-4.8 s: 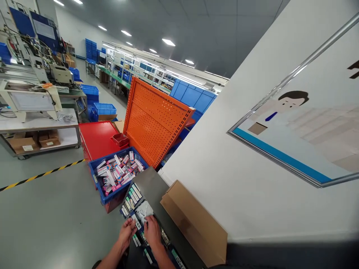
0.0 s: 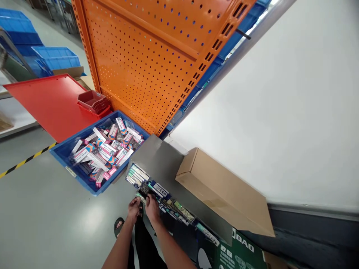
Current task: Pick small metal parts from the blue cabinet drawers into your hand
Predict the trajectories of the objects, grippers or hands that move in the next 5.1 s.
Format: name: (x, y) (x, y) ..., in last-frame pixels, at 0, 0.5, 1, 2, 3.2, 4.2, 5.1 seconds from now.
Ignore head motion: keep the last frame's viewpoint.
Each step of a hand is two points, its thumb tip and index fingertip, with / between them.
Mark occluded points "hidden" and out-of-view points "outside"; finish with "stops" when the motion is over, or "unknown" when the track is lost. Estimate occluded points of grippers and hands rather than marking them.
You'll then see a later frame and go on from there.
handful of small metal parts and white pins: hidden hidden hidden (139, 215) (128, 221) (130, 222) (115, 248)
right hand: (148, 199)/(146, 196) (143, 194)/(143, 194) (145, 199)/(144, 200) (145, 209)/(143, 206) (146, 198)/(144, 191) (149, 192)/(148, 195) (145, 204)/(144, 202)

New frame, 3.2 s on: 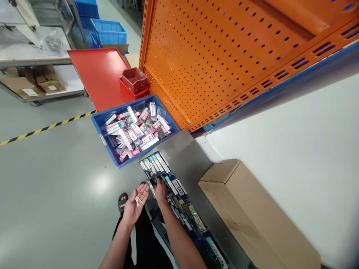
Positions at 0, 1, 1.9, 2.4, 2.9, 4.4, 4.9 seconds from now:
handful of small metal parts and white pins: (139, 200) (139, 201) (122, 215) hidden hidden hidden hidden
blue drawer with taped label: (154, 185) (154, 185) (157, 184) (165, 182) stops
left hand: (137, 189)/(142, 185) (139, 191)/(144, 187) (119, 205)/(124, 203) (110, 207)/(112, 215) (111, 174)/(112, 176) unknown
right hand: (156, 186)/(157, 178) (161, 182)/(159, 184) (155, 191)/(154, 189) (148, 188)/(149, 186) (143, 169)/(144, 168) (143, 163)/(145, 161) (141, 164)/(145, 160)

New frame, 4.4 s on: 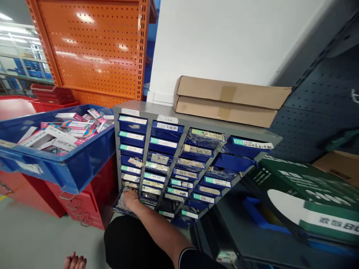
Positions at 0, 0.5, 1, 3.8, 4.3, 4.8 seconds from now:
handful of small metal parts and white pins: hidden hidden (85, 263) hidden hidden (87, 254)
blue drawer of silver parts: (123, 203) (122, 203) (122, 203) (129, 194) (129, 202) (129, 202)
right hand: (125, 200)/(126, 196) (123, 204)/(125, 193) (123, 203)/(125, 199) (127, 196)/(126, 193) (116, 218)/(117, 215) (129, 256)/(125, 255)

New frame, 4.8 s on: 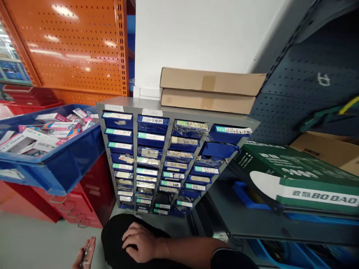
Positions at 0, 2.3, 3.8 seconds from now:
handful of small metal parts and white pins: (85, 256) (86, 267) (84, 266)
blue drawer with green and white label: (144, 201) (143, 208) (142, 204)
left hand: (86, 252)/(87, 242) (81, 258)/(87, 244) (81, 259)/(87, 247)
right hand: (127, 251)/(123, 251) (137, 199)/(139, 201) unknown

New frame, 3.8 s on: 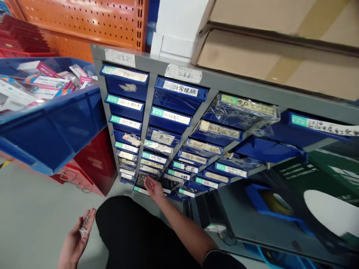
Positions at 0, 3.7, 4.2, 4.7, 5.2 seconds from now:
handful of small metal parts and white pins: (85, 226) hidden (92, 210) (107, 218) (106, 220)

